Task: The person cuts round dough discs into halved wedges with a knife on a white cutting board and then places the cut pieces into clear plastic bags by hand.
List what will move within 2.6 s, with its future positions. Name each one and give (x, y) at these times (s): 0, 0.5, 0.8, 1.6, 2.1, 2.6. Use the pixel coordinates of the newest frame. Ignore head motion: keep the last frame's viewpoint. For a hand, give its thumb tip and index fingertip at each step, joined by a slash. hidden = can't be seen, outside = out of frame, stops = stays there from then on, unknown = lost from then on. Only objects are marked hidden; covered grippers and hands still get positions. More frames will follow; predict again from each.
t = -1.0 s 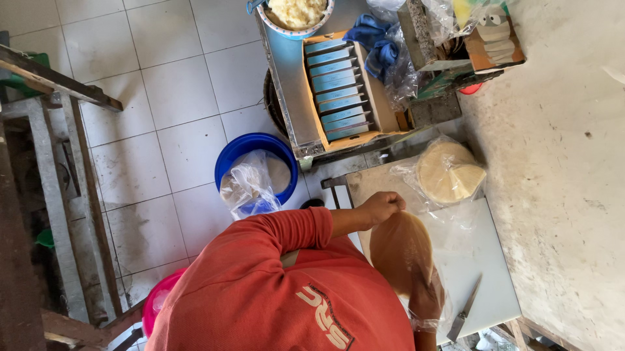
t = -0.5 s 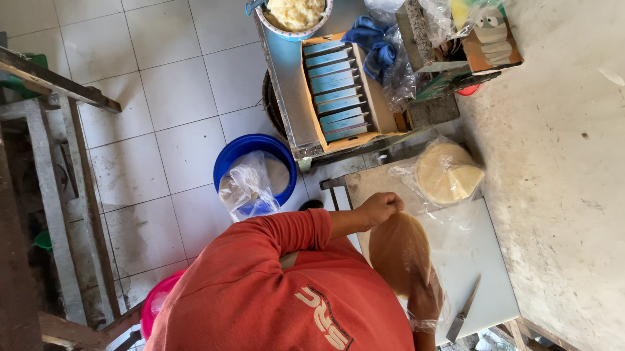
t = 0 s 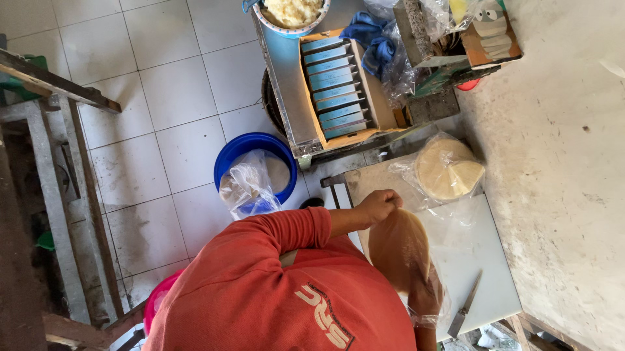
round tan dough disc: (398, 251) (401, 249) (404, 250) (415, 282) outside outside
clear plastic bag: (416, 266) (414, 262) (413, 252) (405, 257) (404, 235) (438, 215)
left hand: (400, 203)/(401, 206) (390, 195)/(392, 199) (384, 192)/(386, 194) (392, 199)/(391, 195) (396, 179)/(401, 177) (475, 172)/(490, 173)
right hand: (414, 264)/(417, 252) (419, 269)/(421, 254) (417, 268)/(417, 259) (435, 302)/(437, 291) outside outside

